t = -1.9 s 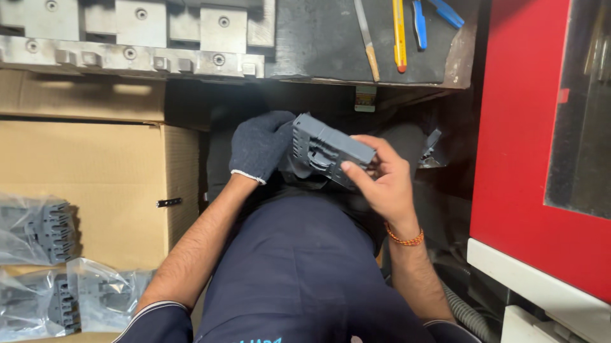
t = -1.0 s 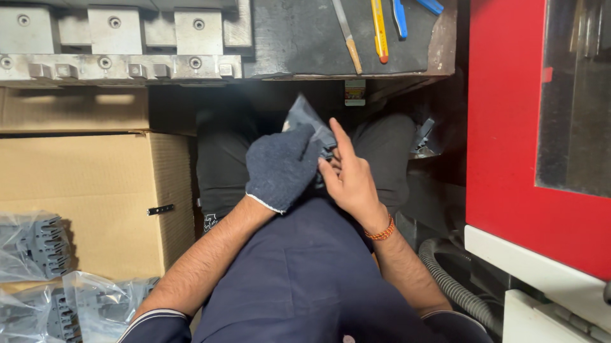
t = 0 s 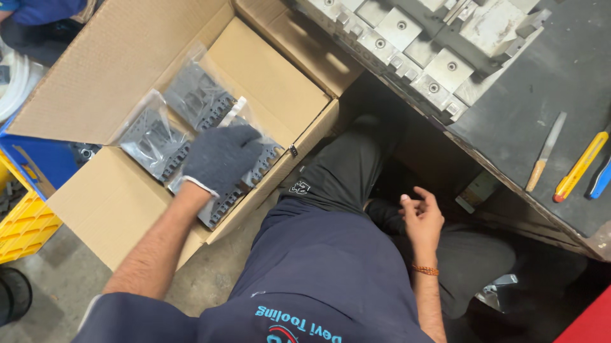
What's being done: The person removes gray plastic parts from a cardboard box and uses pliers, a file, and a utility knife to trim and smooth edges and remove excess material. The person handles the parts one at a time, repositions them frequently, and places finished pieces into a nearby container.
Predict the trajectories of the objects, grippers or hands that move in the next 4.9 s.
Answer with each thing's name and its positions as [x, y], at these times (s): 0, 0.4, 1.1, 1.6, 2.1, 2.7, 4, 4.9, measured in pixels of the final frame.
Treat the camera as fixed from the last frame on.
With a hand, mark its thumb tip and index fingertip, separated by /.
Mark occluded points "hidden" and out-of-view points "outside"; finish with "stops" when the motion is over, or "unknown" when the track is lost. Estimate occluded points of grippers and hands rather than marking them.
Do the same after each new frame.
gray plastic housing: [256, 157] [269, 144] [298, 151] stops
clear plastic bag: [250, 148] [263, 138] [268, 138] stops
gray plastic housing: hidden outside outside outside [539, 22] [471, 47] stops
clear plastic bag: hidden hidden hidden hidden hidden outside [433, 214] [433, 201]
left hand: [259, 138]/[258, 136] [269, 160]/[262, 151] outside outside [583, 64]/outside [548, 191]/[578, 110] [429, 231]/[411, 219] [439, 189]/[451, 175]
right hand: [406, 197]/[415, 190] [412, 204]/[416, 200] [410, 205]/[417, 202] [458, 199]/[462, 193] outside outside [460, 209]/[468, 207] [431, 214]/[449, 210]

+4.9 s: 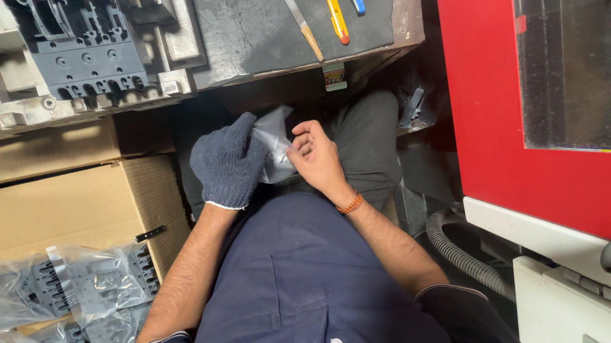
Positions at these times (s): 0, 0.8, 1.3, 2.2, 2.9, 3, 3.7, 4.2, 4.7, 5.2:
gray plastic housing: [81, 43] [81, 43] [81, 43] [289, 154] [299, 146] [291, 157] [247, 142] outside outside outside
clear plastic bag: [273, 145] [269, 134] [255, 152] [250, 139] [242, 115] [251, 121] [225, 138] outside outside outside
left hand: [259, 138]/[252, 118] [257, 141]/[252, 123] [247, 150]/[245, 129] [246, 128]/[242, 118] [271, 136]/[265, 137] [269, 136]/[264, 131] [265, 155]/[261, 145] outside [5, 249]/outside [45, 216]/[7, 220]
right hand: [288, 149]/[295, 132] [266, 148]/[271, 123] [140, 72]/[164, 47] [302, 170]/[300, 141] [310, 150]/[313, 122] [304, 161]/[303, 132] [288, 153]/[305, 105] [284, 151]/[286, 123] [283, 154]/[284, 138] [299, 145]/[300, 131]

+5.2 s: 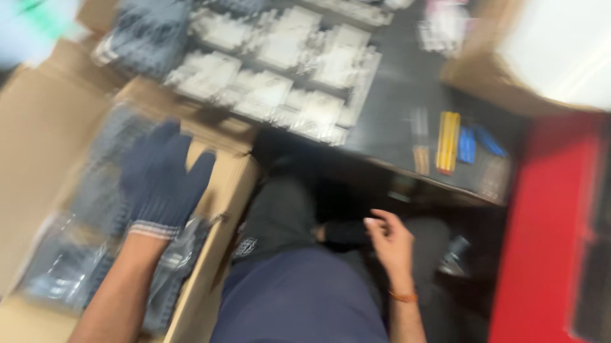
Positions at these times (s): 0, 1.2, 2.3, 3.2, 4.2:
left hand: [216, 155]/[196, 144] [365, 226]/[352, 234] [418, 185]/[413, 185] [492, 120]/[477, 121] [432, 77]/[460, 71]
right hand: [370, 219]/[375, 210] [399, 225]/[418, 214] [399, 194]/[387, 189] [417, 166]/[403, 168] [585, 155]/[490, 104]

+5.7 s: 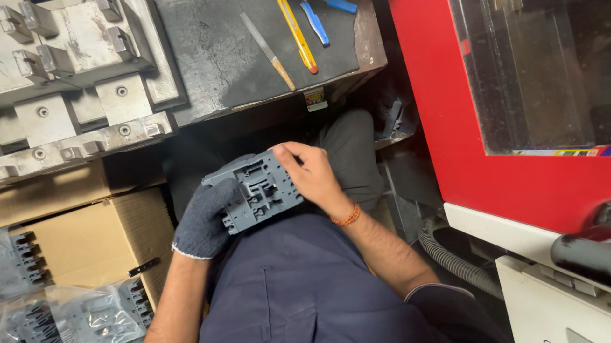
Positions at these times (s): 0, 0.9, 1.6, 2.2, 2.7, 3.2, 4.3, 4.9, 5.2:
gray plastic housing: [256, 191] [227, 185] [220, 115] [251, 46] [252, 46] [261, 46] [247, 41] [243, 48] [252, 43]
blue-handled cutting pliers: [322, 14] [309, 23] [340, 102] [284, 127] [281, 122] [282, 118] [335, 134] [329, 134] [304, 142]
left hand: [228, 187]/[250, 162] [202, 181]/[214, 173] [230, 129]/[221, 115] [281, 55]/[247, 56] [282, 54]/[249, 57] [291, 58]/[257, 43] [250, 29]/[231, 39] [268, 71]/[249, 54] [280, 58]/[247, 47]
right hand: [277, 148]/[274, 151] [293, 38]/[306, 14] [329, 105]/[325, 101] [277, 149]/[289, 109] [281, 136]/[289, 92] [289, 133]/[291, 92] [322, 142]/[335, 125] [315, 144]/[331, 124] [293, 154]/[310, 123]

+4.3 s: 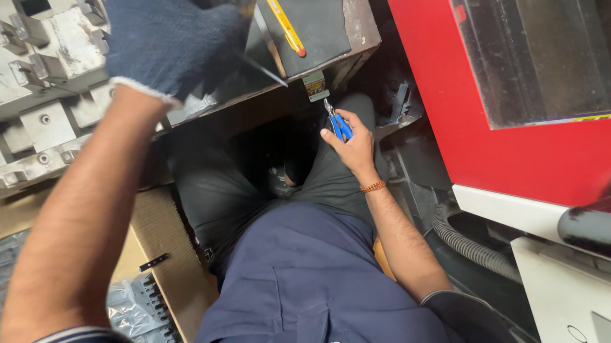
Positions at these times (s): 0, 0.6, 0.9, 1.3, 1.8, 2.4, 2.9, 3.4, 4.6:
gray plastic housing: [229, 33] [227, 41] [235, 35] [237, 34] [243, 28] [238, 29] [242, 133] [234, 182] [226, 48]
blue-handled cutting pliers: [337, 122] [330, 123] [303, 133] [264, 119] [330, 113] [380, 108] [352, 87] hidden outside
flat file with wooden handle: [269, 40] [269, 40] [269, 40] [269, 40] [269, 40] [269, 40] [269, 40] [269, 40] [266, 156]
left hand: [230, 20]/[214, 33] [253, 62]/[234, 47] [265, 48]/[232, 40] [265, 45]/[231, 40] [273, 45]/[243, 39] [277, 40]/[232, 13] [251, 145]/[229, 113] [208, 174]/[217, 173] [262, 65]/[224, 54]
right hand: [324, 132]/[336, 113] [317, 134]/[332, 112] [293, 146]/[309, 113] [254, 134]/[261, 86] [252, 121]/[255, 79] [380, 93]/[375, 95] [336, 97]/[351, 64] outside [277, 163]/[282, 175]

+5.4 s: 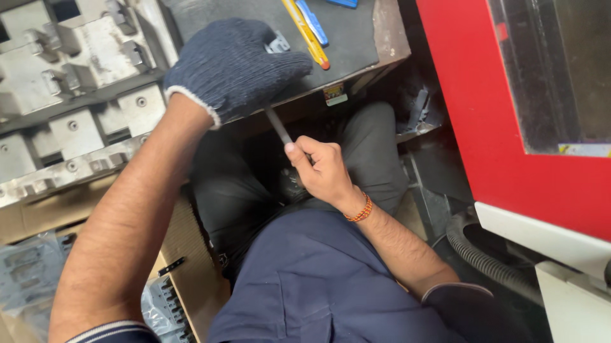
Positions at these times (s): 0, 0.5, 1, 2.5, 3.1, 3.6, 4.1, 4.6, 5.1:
gray plastic housing: [276, 46] [281, 49] [278, 52] [251, 51] [266, 51] [272, 49] [279, 46] [276, 44] [274, 40]
flat file with wooden handle: [284, 135] [269, 106] [270, 115] [303, 154] [304, 150] [292, 129] hidden hidden hidden
left hand: [309, 67]/[269, 62] [313, 68]/[272, 60] [307, 75]/[268, 73] [262, 77]/[229, 53] [280, 66]/[259, 55] [291, 71]/[267, 56] [303, 73]/[275, 61] [299, 74]/[275, 63] [296, 72]/[272, 62]
right hand: [288, 144]/[302, 161] [274, 111]/[281, 128] [275, 122]/[281, 144] [310, 161]/[322, 178] [309, 160]/[319, 178] [296, 138]/[305, 155] [281, 94]/[289, 113] stops

